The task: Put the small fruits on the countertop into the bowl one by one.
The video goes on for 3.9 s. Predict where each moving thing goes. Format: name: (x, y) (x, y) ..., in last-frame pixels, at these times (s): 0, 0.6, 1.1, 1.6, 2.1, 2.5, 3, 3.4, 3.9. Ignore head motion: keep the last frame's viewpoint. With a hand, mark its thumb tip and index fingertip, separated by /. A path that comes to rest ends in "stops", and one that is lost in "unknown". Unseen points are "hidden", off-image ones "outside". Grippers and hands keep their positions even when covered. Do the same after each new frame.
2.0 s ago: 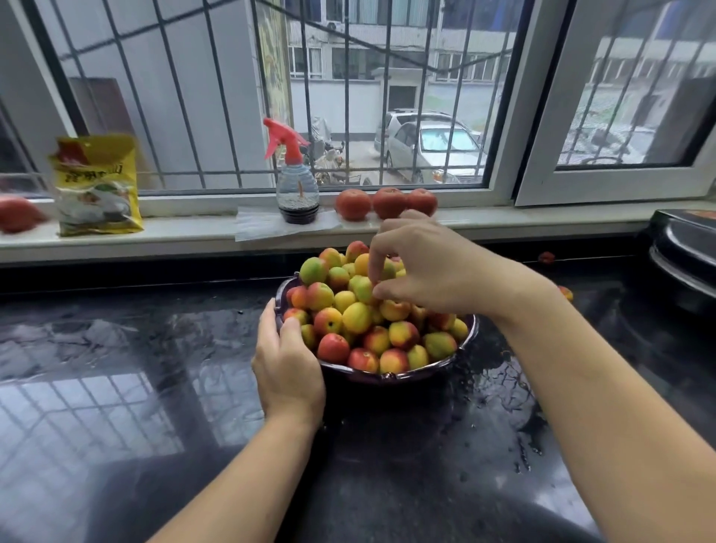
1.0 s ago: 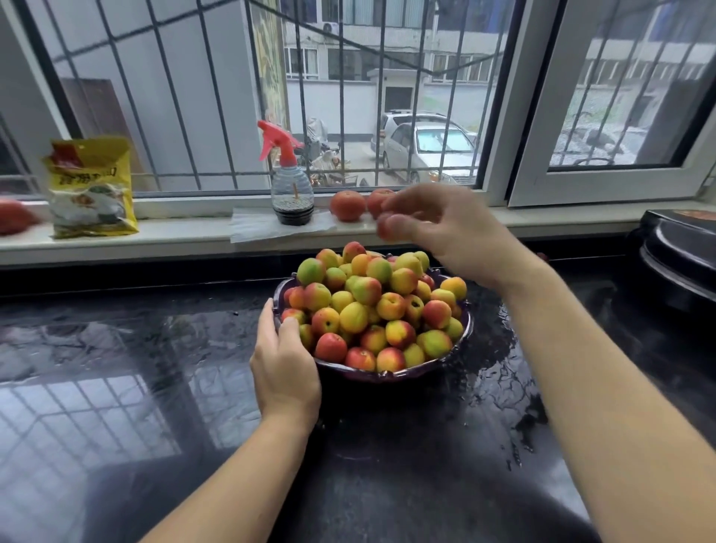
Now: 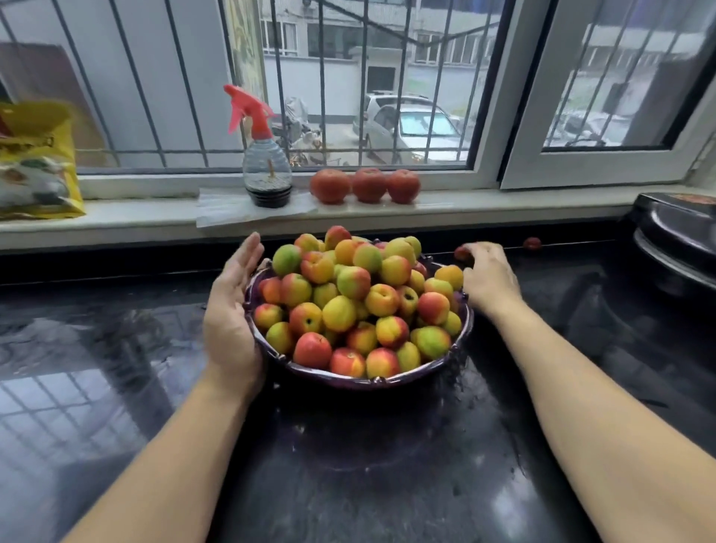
small red fruit: (462, 254) (409, 253) (343, 251) stops
small yellow-green fruit: (460, 236) (433, 224) (460, 237) (479, 247) (466, 238) (378, 218) (373, 241) stops
left hand: (237, 260)/(264, 240) (232, 252)/(271, 237) (222, 255)/(255, 233) (224, 212)/(274, 200) (222, 211)/(276, 203) (217, 213)/(281, 208) (226, 213)/(278, 207) (231, 218)/(269, 206) (227, 218)/(268, 208)
right hand: (471, 270)/(465, 249) (431, 212)/(432, 215) (336, 211)/(339, 221) (462, 268)/(464, 251) (455, 243)/(463, 237) (369, 214)/(372, 209) (437, 194)/(430, 198) (497, 254)/(518, 235) (529, 265)/(524, 253)

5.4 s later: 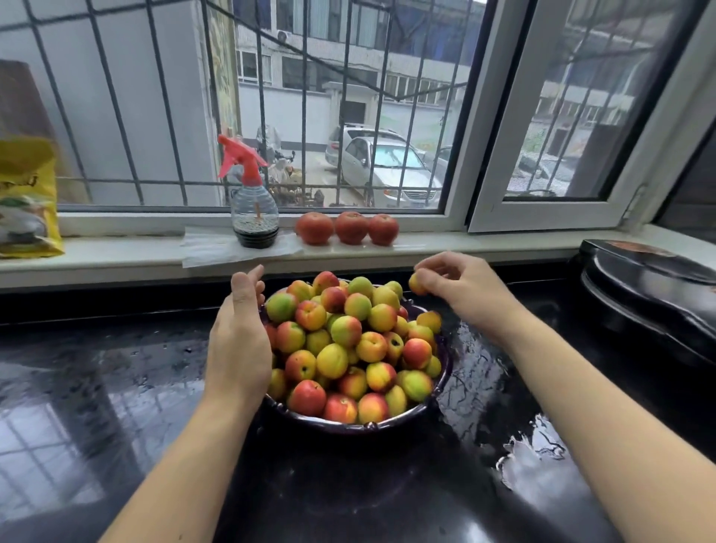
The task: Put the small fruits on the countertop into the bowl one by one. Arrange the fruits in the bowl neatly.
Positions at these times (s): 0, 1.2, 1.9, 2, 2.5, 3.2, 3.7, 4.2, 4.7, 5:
purple fruit bowl: (354, 371) (229, 456) outside stops
left hand: (229, 274)/(262, 260) (60, 350)/(167, 376) outside outside outside outside outside outside outside outside
right hand: (414, 275)/(412, 270) (403, 354)/(324, 377) (3, 494)/(61, 388) outside (114, 372)/(137, 360) outside (78, 437)/(106, 381) (37, 462)/(77, 397) (75, 440)/(103, 395) (79, 439)/(104, 399)

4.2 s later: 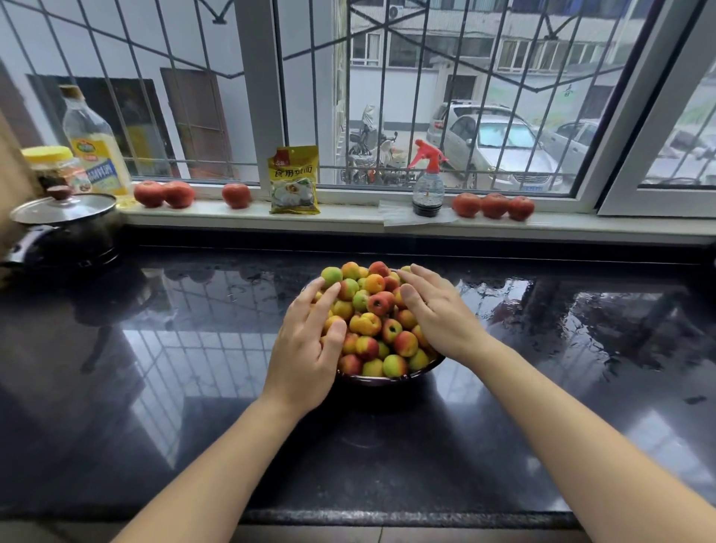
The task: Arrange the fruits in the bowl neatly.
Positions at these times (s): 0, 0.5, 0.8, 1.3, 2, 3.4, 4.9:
small red and green fruit: hidden hidden (299, 287) (289, 272) (281, 260) hidden hidden
left hand: (337, 317)/(338, 286) (327, 284)/(310, 255) (383, 276)/(370, 245) (262, 285)/(275, 289) (279, 268)/(276, 255) (317, 276)/(322, 268) (385, 278)/(382, 266)
right hand: (404, 285)/(398, 271) (414, 281)/(406, 272) (414, 281)/(407, 274) (416, 281)/(407, 274) (415, 281)/(406, 270) (400, 265)/(400, 256) (391, 281)/(387, 267)

